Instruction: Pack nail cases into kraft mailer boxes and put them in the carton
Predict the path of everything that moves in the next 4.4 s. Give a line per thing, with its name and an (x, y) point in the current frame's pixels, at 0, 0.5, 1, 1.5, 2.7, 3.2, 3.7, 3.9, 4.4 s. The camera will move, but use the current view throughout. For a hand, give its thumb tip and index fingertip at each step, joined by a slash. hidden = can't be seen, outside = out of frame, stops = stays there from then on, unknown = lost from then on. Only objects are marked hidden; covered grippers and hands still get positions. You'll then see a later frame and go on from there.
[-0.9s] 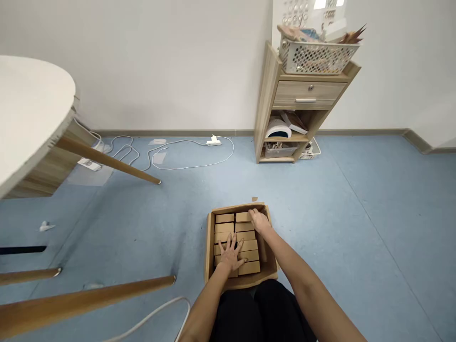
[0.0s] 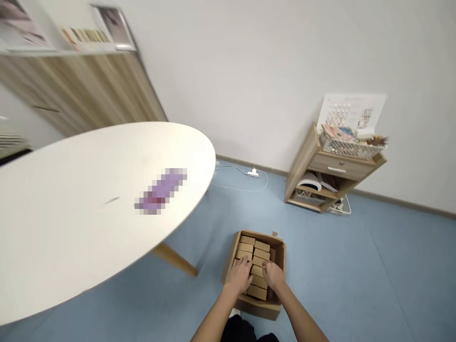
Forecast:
left hand: (250, 277)/(252, 261) outside unknown
right hand: (266, 268)/(263, 269) outside outside outside outside outside outside outside outside

